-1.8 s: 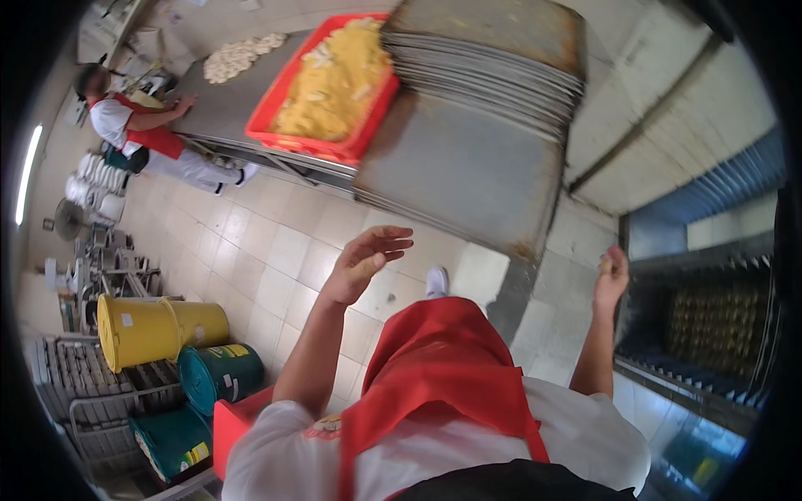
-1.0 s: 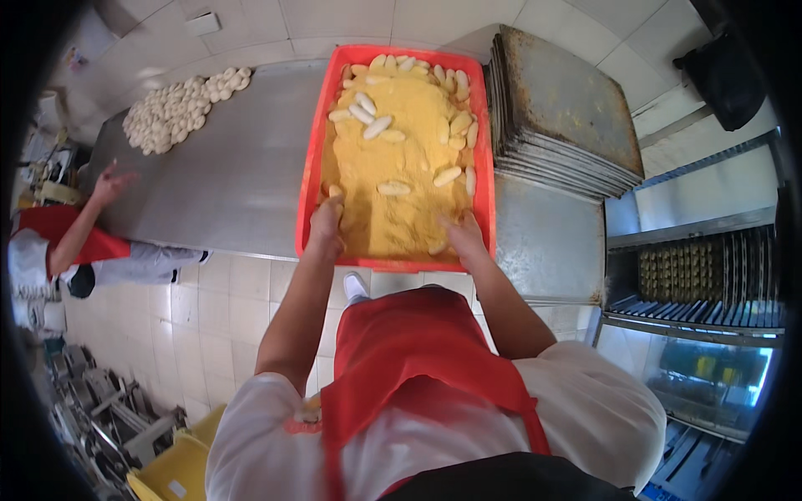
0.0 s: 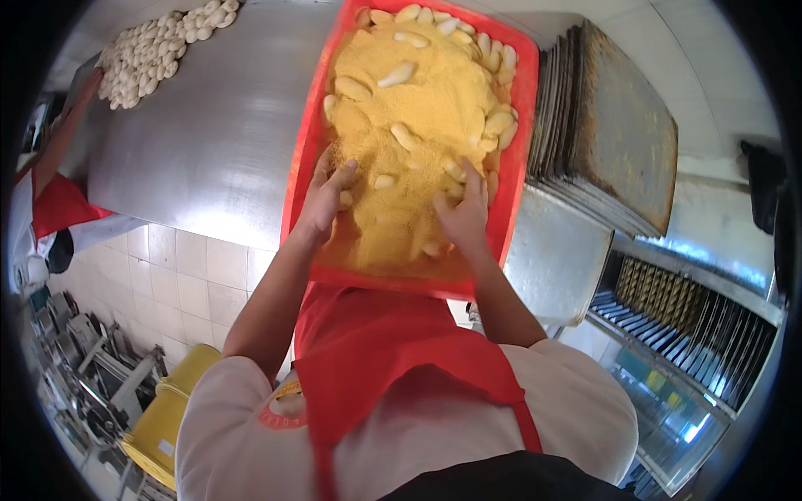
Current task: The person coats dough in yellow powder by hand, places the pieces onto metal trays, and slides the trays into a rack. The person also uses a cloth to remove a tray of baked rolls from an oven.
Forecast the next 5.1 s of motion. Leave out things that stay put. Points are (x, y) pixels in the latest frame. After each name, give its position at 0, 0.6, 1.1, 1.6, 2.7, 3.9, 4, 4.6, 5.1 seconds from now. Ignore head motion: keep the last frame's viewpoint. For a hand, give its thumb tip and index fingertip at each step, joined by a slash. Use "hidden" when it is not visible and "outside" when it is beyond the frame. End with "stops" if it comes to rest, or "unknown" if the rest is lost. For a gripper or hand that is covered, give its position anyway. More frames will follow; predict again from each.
handful of coated dough pieces: hidden (348, 159) (363, 133) (346, 203) (540, 215) stops
handful of coated dough pieces: hidden (482, 210) (452, 196) (439, 238) (591, 234) stops
left hand: (354, 161)/(339, 150) (360, 164)/(359, 149) (382, 156)/(369, 132) (349, 219)/(340, 209) (554, 210)/(545, 207) (527, 266)/(516, 252) (497, 275)/(490, 258) (351, 233)/(345, 210) (371, 211)/(366, 179)
right hand: (428, 197)/(439, 160) (481, 205)/(484, 192) (433, 209)/(447, 193) (424, 243)/(434, 225) (579, 233)/(578, 223) (580, 235)/(586, 226) (579, 234)/(585, 224) (531, 227)/(539, 213) (444, 175)/(462, 154)

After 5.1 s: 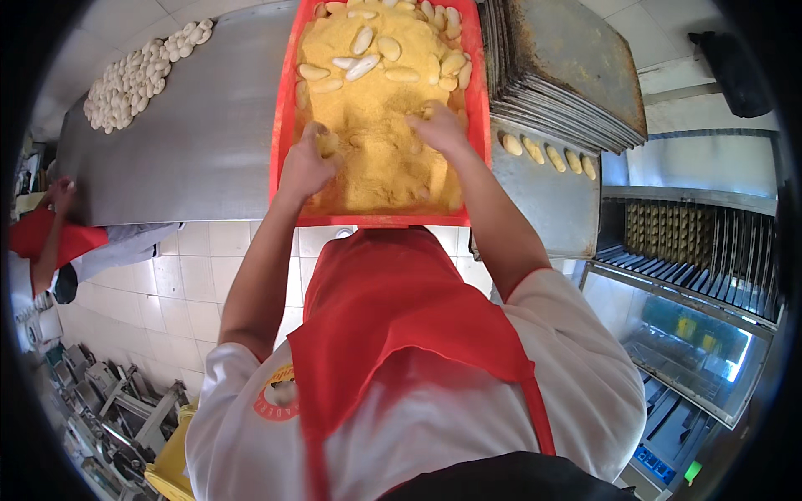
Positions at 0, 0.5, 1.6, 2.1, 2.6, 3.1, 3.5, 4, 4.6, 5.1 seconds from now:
handful of coated dough pieces: hidden (322, 147) (334, 172) (509, 189) (481, 170) (535, 179) (529, 175) (532, 182) stops
handful of coated dough pieces: hidden (435, 135) (441, 138) (547, 180) (528, 175) (563, 183) (583, 186) (583, 187) stops
left hand: (349, 163)/(339, 137) (339, 134)/(325, 124) (330, 158)/(342, 144) (519, 187)/(511, 173) (502, 173)/(481, 163) (554, 180)/(543, 172) (550, 182)/(540, 165) (522, 153)/(513, 148) (388, 165)/(385, 159) (310, 192)/(306, 173)
right hand: (410, 121)/(424, 102) (415, 139)/(424, 122) (448, 122)/(437, 119) (544, 182)/(541, 174) (526, 181)/(526, 170) (562, 184)/(562, 176) (577, 189)/(583, 177) (579, 191)/(588, 184) (542, 181)/(546, 174) (470, 185)/(476, 166)

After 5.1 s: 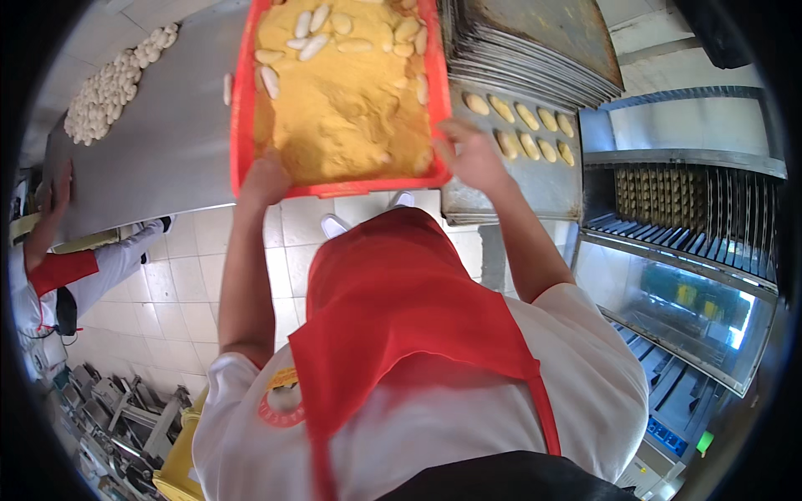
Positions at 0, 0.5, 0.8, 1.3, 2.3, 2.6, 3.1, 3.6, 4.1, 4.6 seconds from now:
handful of coated dough pieces: hidden hidden hidden hidden hidden hidden hidden (386, 131) (380, 106) (389, 114)
oblong white dough piece: (228, 89) (228, 89) (228, 89) (228, 89) (215, 59) (307, 82) hidden hidden hidden hidden
left hand: (279, 167)/(275, 149) (319, 44)/(303, 34) (333, 49)/(319, 28) (293, 47)/(271, 52) (218, 53)/(222, 49) (294, 69)/(309, 77) (330, 100)/(323, 99) (295, 114)/(296, 94) (317, 114)/(310, 102) (318, 118)/(300, 106)
right hand: (437, 147)/(443, 129) (345, 53)/(354, 25) (343, 37)/(351, 15) (377, 70)/(396, 73) (389, 103)/(384, 104) (361, 45)/(377, 38) (357, 108)/(379, 99) (399, 139)/(395, 125) (377, 108)/(386, 107) (394, 120)/(389, 108)

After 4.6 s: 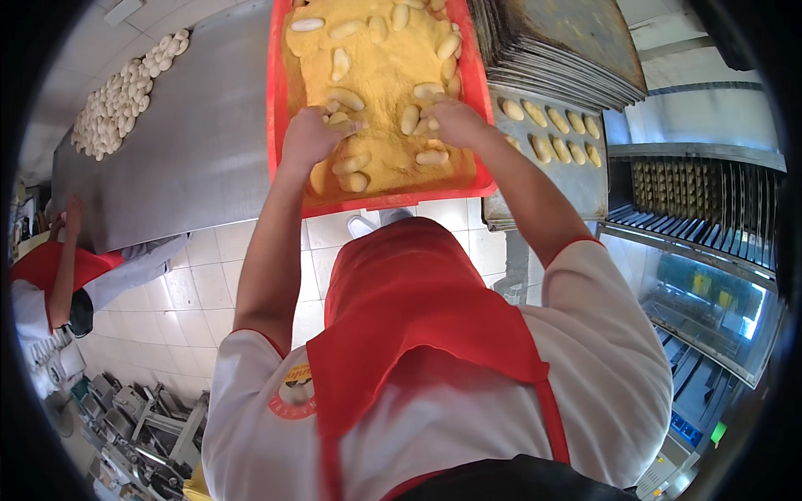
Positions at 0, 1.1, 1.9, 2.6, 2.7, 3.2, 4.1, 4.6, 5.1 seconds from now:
metal baking tray: (546, 157) (546, 157) (546, 157) (546, 157) (546, 157) (546, 157) (632, 217) (657, 235) (615, 204)
handful of coated dough pieces: (337, 119) (505, 190) (551, 191) (538, 191) (464, 196) stops
handful of coated dough pieces: (429, 124) (550, 190) (597, 192) (586, 194) stops
left hand: (358, 131)/(335, 117) (513, 190)/(495, 179) (556, 193)/(551, 174) (542, 185)/(532, 166) (533, 160)/(513, 135) (475, 208)/(472, 191) (563, 272)/(563, 243) (600, 249)/(605, 233) (565, 195)/(567, 188)
right hand: (430, 128)/(423, 116) (541, 192)/(539, 174) (581, 193)/(589, 186) (590, 159)/(593, 150) (581, 176)/(582, 166) (587, 192)/(590, 182) (637, 247)/(636, 243) (630, 265)/(629, 258) (587, 230)/(583, 228)

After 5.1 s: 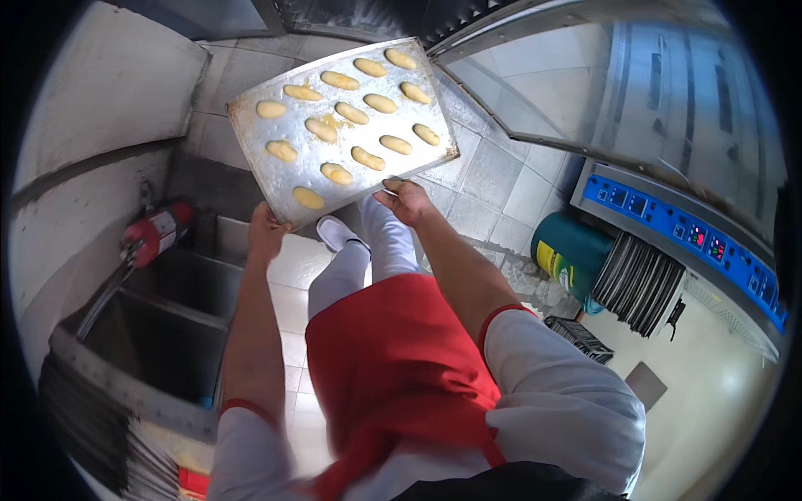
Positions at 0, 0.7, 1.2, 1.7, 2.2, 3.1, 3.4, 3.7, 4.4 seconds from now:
metal baking tray: (345, 123) (360, 28) outside outside hidden hidden hidden hidden hidden
left hand: (292, 224)/(280, 211) (280, 91)/(281, 79) (285, 118)/(278, 114) (330, 282)/(323, 272) outside (211, 486)/(210, 471) outside/(200, 493) outside (205, 499)/(196, 491)
right hand: (386, 181)/(382, 177) (364, 101)/(359, 104) (371, 3)/outside (458, 210)/(454, 206) (326, 330)/(316, 315) (221, 485)/(215, 472) outside/(176, 493) (184, 484)/(174, 480) (198, 484)/(194, 472)

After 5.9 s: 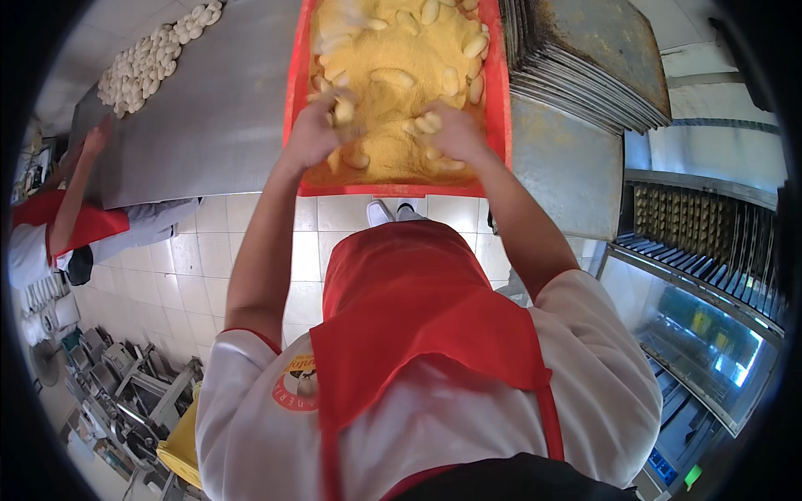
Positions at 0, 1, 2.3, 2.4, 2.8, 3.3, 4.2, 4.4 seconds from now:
handful of coated dough pieces: (342, 111) (518, 122) (548, 127) stops
handful of coated dough pieces: (427, 123) (581, 137) (601, 143) stops
left hand: (361, 126)/(351, 112) (545, 123)/(535, 118) (591, 138)/(585, 126) (563, 122)/(559, 122) (427, 153)/(437, 151) (332, 154)/(326, 144) (361, 152)/(360, 122) (354, 76)/(351, 45)
right hand: (422, 135)/(429, 113) (574, 138)/(577, 130) (602, 140)/(605, 136) (600, 144)/(604, 137) (564, 133)/(563, 121) (517, 135)/(519, 117) (440, 134)/(427, 108) (438, 86)/(438, 74)

